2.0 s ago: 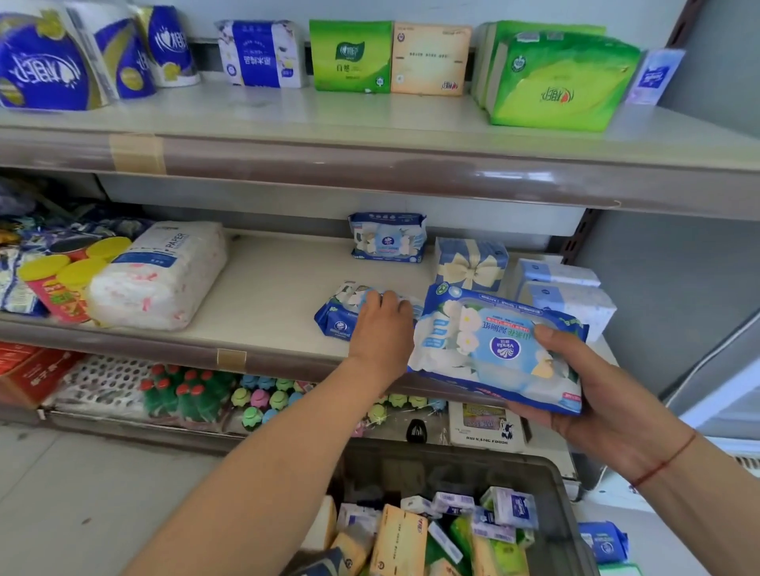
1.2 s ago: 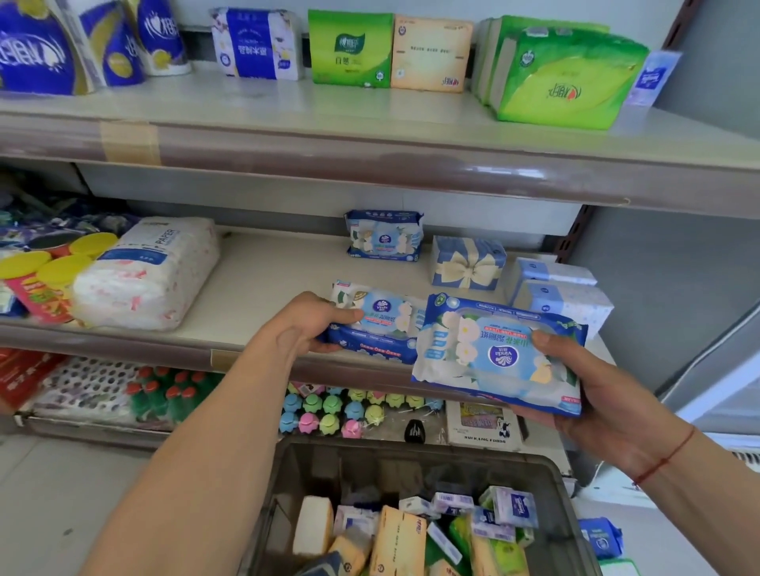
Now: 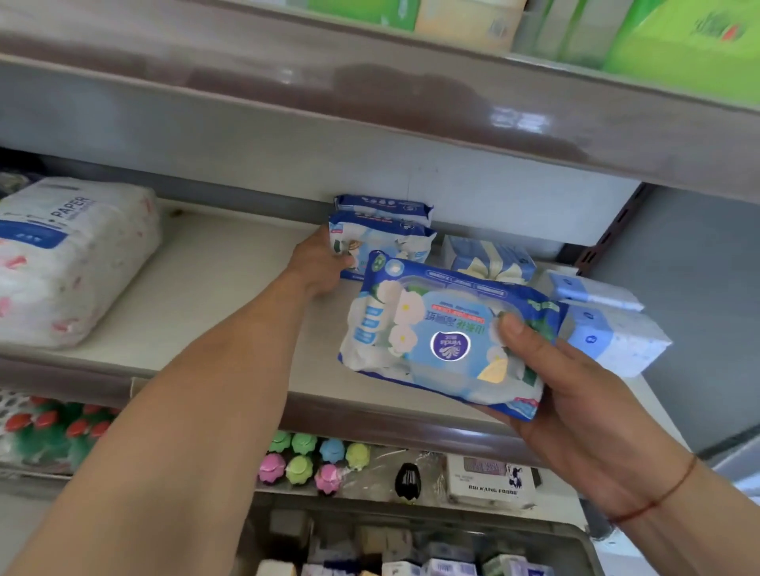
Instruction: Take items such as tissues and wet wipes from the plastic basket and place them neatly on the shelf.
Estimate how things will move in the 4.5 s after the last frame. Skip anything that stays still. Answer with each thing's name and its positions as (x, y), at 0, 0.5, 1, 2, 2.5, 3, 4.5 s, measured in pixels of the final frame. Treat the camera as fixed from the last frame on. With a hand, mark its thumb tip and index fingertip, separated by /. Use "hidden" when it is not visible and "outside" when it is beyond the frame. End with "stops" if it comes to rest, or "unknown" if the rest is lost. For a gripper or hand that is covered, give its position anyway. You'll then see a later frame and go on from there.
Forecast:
blue wet wipes pack: (380, 242) (415, 238) stops
blue wet wipes pack: (449, 336) (467, 368) (497, 427) (381, 274) (400, 271) stops
left hand: (351, 257)/(342, 236) (350, 241)/(354, 273) (464, 469)/(414, 361) (362, 292)/(349, 235) (366, 282)/(342, 264) outside outside
right hand: (506, 327)/(472, 310) (541, 360)/(505, 344) (635, 428)/(575, 385) (590, 420)/(517, 393) (592, 422)/(548, 409) outside outside

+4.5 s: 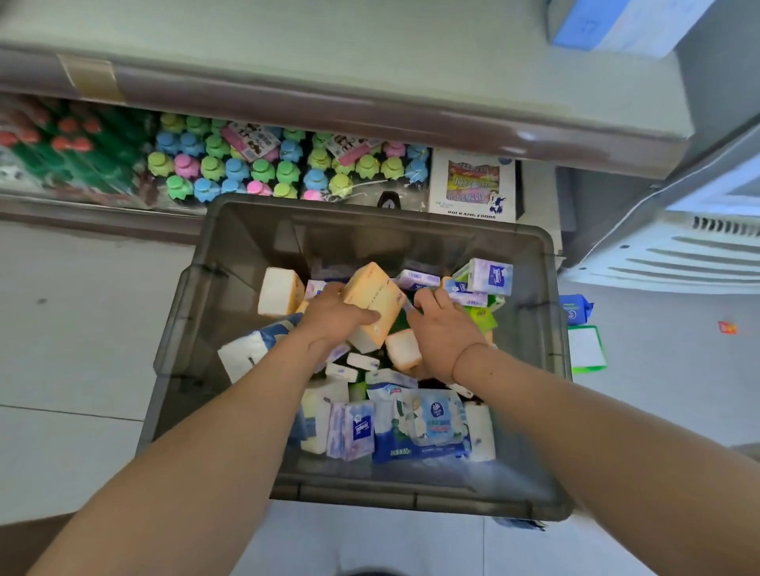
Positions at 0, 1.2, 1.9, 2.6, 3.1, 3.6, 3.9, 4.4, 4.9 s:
orange tissue pack: (410, 349) outside hidden hidden hidden hidden hidden hidden hidden

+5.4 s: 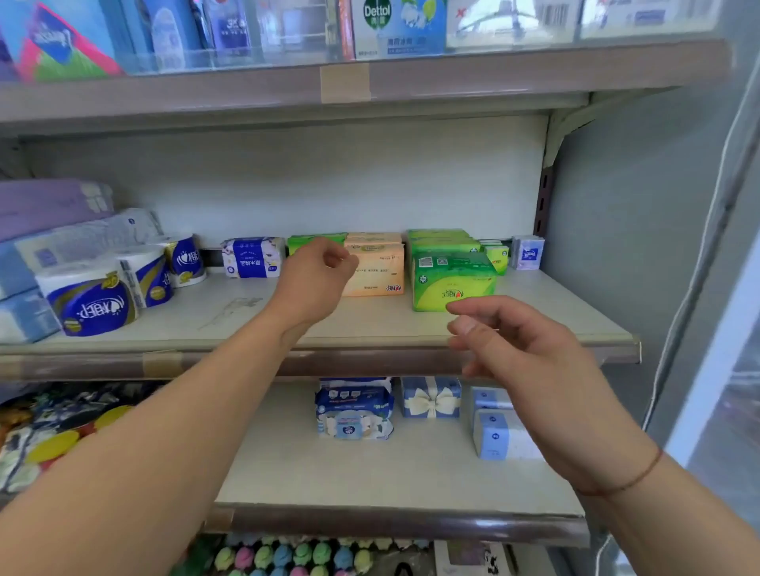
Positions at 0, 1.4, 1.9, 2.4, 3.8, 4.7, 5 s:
blue tissue pack with bow print: hidden outside outside outside (388, 558) (435, 442) (435, 432)
blue wet wipes pack: hidden outside outside outside outside outside (473, 539)
left hand: (354, 253)/(347, 253) outside outside outside (359, 574)/(333, 505) (414, 449)/(407, 417) (413, 441)/(406, 411)
right hand: (461, 323)/(451, 310) outside outside outside outside outside/(500, 527) (505, 557)/(495, 495)

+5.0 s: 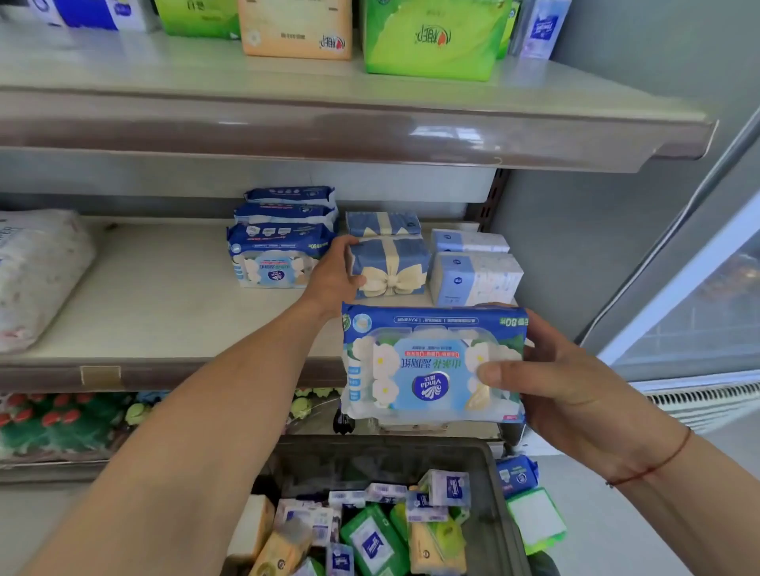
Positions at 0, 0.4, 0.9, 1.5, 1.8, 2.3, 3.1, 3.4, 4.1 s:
blue tissue pack with bow print: (388, 267) (391, 255) (393, 244) (386, 246) stops
blue wet wipes pack: (433, 365) (438, 353) (433, 350) (388, 378) (363, 399) (279, 309) (292, 285) (295, 285) (287, 268)
left hand: (361, 277)/(354, 243) (361, 266)/(357, 233) (361, 260)/(359, 213) (364, 458)/(331, 363) (316, 517)/(288, 415) (235, 362)/(206, 307) (258, 310)/(235, 265) (262, 310)/(237, 265) (222, 412)/(229, 388)
right hand: (474, 382)/(464, 317) (493, 363)/(474, 305) (488, 356)/(472, 299) (448, 447)/(441, 356) (416, 487)/(411, 375) (376, 425)/(373, 368) (350, 382)/(348, 345) (362, 382)/(346, 347) (394, 426)/(371, 389)

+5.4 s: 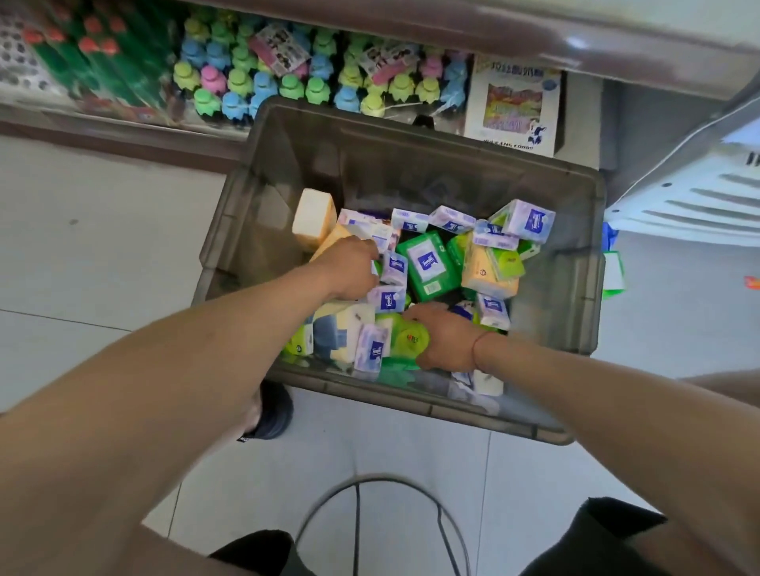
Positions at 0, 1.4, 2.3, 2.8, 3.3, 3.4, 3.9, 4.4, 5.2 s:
lime green tissue pack with leaf logo: (429, 265) (430, 266) (391, 233) (361, 187) (340, 110) (346, 70) outside hidden hidden
large green tissue pack: (404, 344) (409, 351) (449, 344) (526, 289) (571, 197) (616, 168) hidden hidden hidden
left hand: (378, 272)/(375, 252) (423, 289)/(420, 236) (368, 254)/(386, 196) (329, 154)/(345, 99) (309, 116)/(312, 107) (302, 23)/(320, 57) outside unknown
right hand: (419, 366)/(405, 321) (423, 358)/(391, 312) (450, 326)/(455, 280) (544, 246)/(522, 228) (613, 120)/(564, 119) (649, 72)/(594, 106) unknown

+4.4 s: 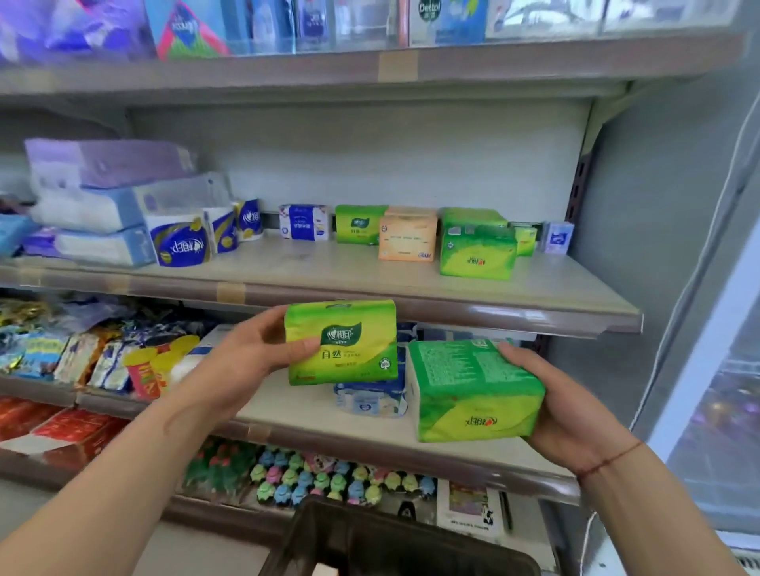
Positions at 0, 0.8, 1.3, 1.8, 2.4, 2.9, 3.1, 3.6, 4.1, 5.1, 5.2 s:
lime green tissue pack with leaf logo: (342, 342) hidden hidden (356, 224) stops
large green tissue pack: (474, 390) hidden hidden hidden (482, 327) (512, 277) (500, 230) (488, 256) (486, 257) (480, 262) (480, 260)

